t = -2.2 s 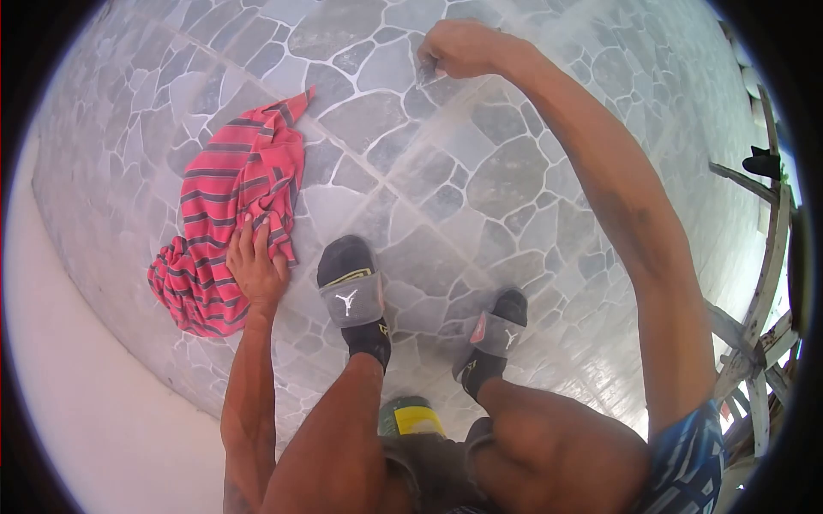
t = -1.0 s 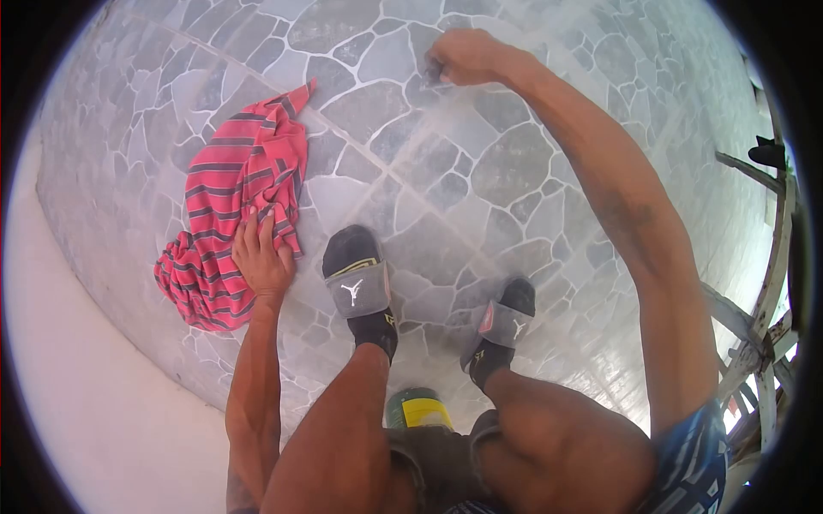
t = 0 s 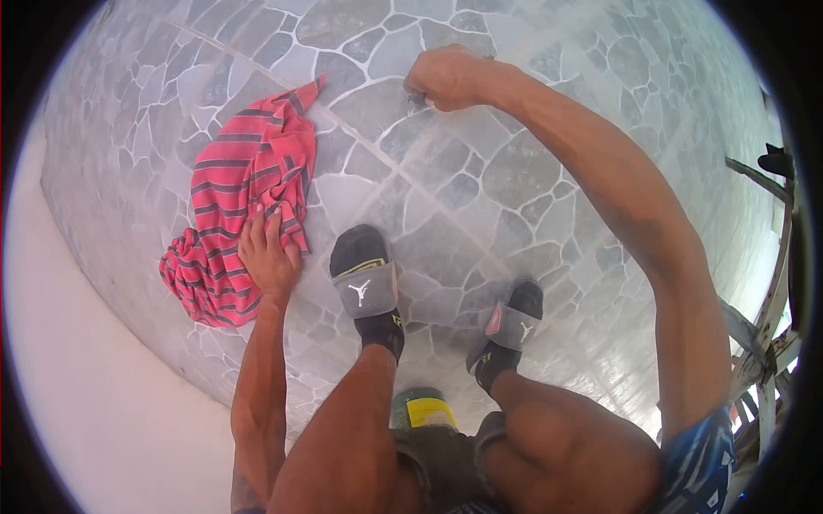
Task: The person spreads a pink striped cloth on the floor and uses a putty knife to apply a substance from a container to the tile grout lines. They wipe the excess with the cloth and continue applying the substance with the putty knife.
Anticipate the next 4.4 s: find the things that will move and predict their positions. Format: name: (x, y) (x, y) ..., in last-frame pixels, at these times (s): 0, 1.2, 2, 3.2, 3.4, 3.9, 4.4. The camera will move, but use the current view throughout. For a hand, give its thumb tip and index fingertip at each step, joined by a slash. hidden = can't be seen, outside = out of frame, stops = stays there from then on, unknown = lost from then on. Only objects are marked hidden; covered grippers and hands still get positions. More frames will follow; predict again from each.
metal putty knife: (422, 93) (470, 80) (432, 101) (412, 96) (409, 100) (406, 125) (445, 131)
right hand: (437, 92)/(427, 92) (460, 89)/(451, 76) (440, 102)/(432, 98) (421, 95)/(409, 93) (435, 112)/(424, 114) (416, 112)/(403, 116) (447, 136)/(445, 129)

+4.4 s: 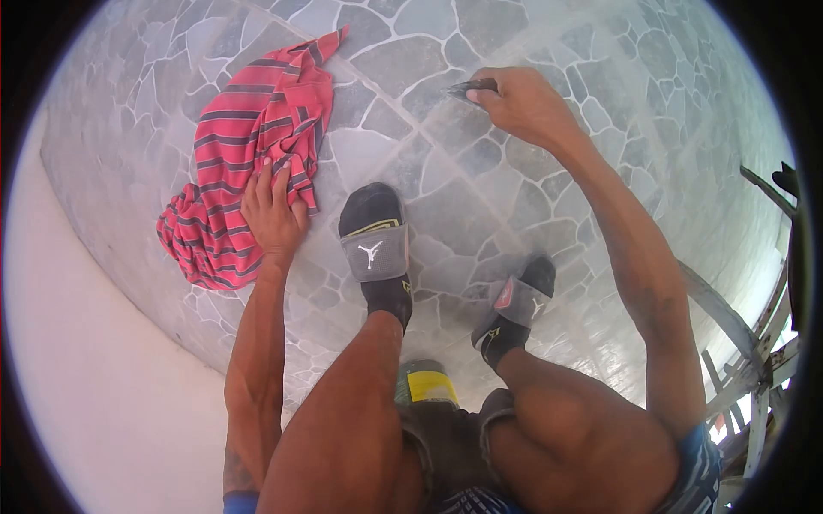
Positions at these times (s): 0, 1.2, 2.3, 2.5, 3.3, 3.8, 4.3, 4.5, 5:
metal putty knife: (476, 90) (431, 146) (437, 146) (443, 134) (432, 152) (427, 152) (432, 140) (436, 125) (479, 80)
right hand: (479, 95)/(476, 89) (453, 134)/(456, 129) (460, 138)/(468, 133) (458, 131)/(465, 130) (457, 137)/(465, 135) (451, 135)/(469, 129) (456, 124)/(470, 122) (458, 119)/(472, 115) (461, 61)/(469, 57)

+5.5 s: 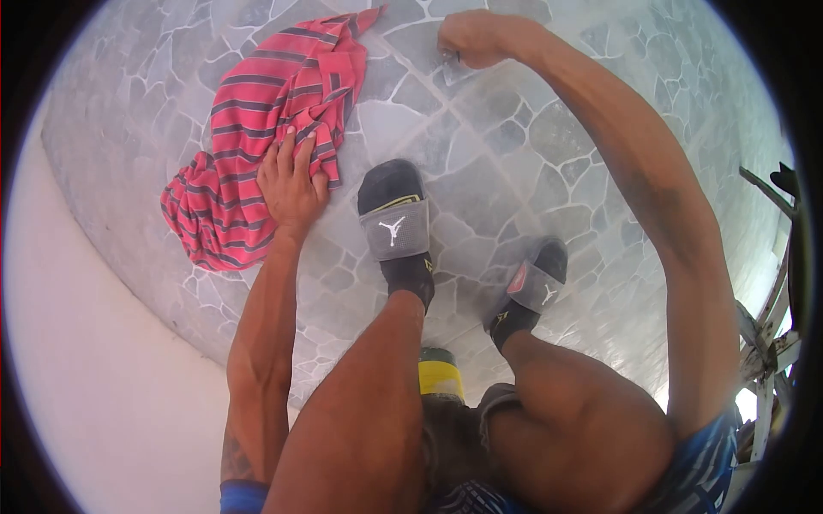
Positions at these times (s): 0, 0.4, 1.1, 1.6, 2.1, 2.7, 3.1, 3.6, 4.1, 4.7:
metal putty knife: (454, 59) (458, 52) (517, 119) (508, 93) (504, 93) (528, 90) (538, 76) (552, 86) (564, 84) (550, 83)
right hand: (469, 51)/(452, 52) (473, 49)/(463, 41) (538, 91)/(546, 92) (531, 77)/(534, 80) (531, 82)/(535, 86) (546, 71)/(549, 73) (551, 57)/(554, 61) (555, 59)/(556, 58) (557, 53)/(556, 50) (566, 55)/(567, 59)

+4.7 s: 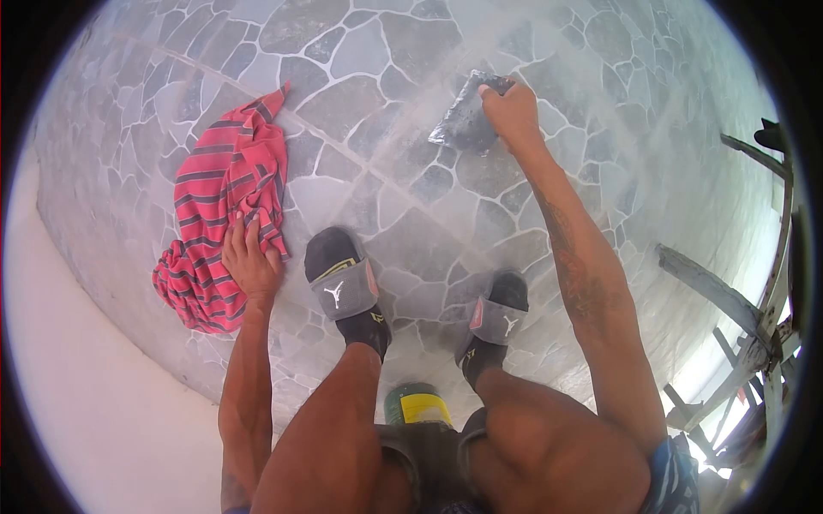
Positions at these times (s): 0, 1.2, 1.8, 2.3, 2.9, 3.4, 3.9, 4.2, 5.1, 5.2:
metal putty knife: (471, 112) (484, 111) (480, 109) (503, 107) (499, 95) (500, 92) (491, 78) (489, 68) (495, 51) (495, 54)
right hand: (480, 77)/(488, 78) (483, 90)/(488, 91) (481, 87)/(493, 96) (507, 85)/(508, 89) (502, 74)/(507, 80) (502, 69)/(511, 77) (502, 58)/(511, 71) (503, 53)/(509, 60) (513, 38)/(516, 44) (514, 44)/(518, 47)

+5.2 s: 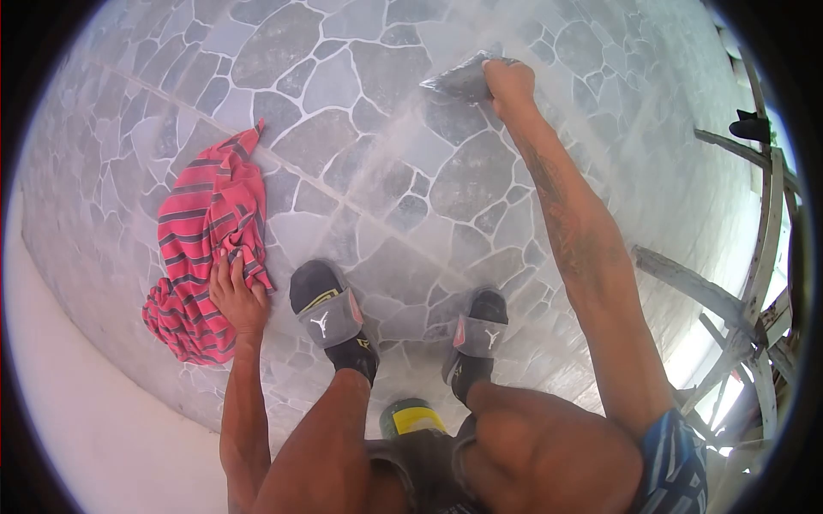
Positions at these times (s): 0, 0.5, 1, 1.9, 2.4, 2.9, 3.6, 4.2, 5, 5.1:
metal putty knife: (464, 77) (475, 58) (497, 69) (472, 66) (453, 75) (456, 55) (470, 51) (470, 53) (442, 95) (439, 89)
right hand: (483, 66)/(488, 68) (494, 47)/(500, 50) (508, 46)/(514, 47) (486, 48)/(492, 53) (479, 54)/(486, 60) (481, 48)/(485, 51) (490, 34)/(492, 43) (491, 44)/(497, 45) (468, 74)/(475, 78) (466, 69)/(476, 76)

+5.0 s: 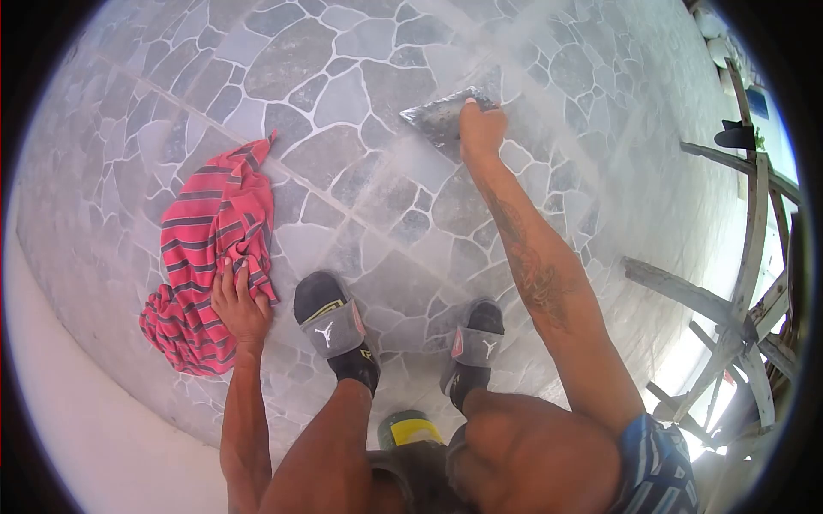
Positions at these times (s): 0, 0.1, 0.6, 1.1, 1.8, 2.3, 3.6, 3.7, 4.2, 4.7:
metal putty knife: (445, 116) (442, 110) (439, 109) (453, 76) (461, 95) (491, 61) (411, 92) (405, 126) (375, 133) (355, 140)
right hand: (470, 96)/(476, 99) (468, 91)/(476, 98) (463, 84)/(470, 85) (474, 69)/(476, 70) (482, 68)/(488, 74) (487, 61)/(473, 47) (418, 90)/(401, 88) (411, 115)/(399, 116) (394, 124)/(384, 126) (372, 128)/(357, 131)

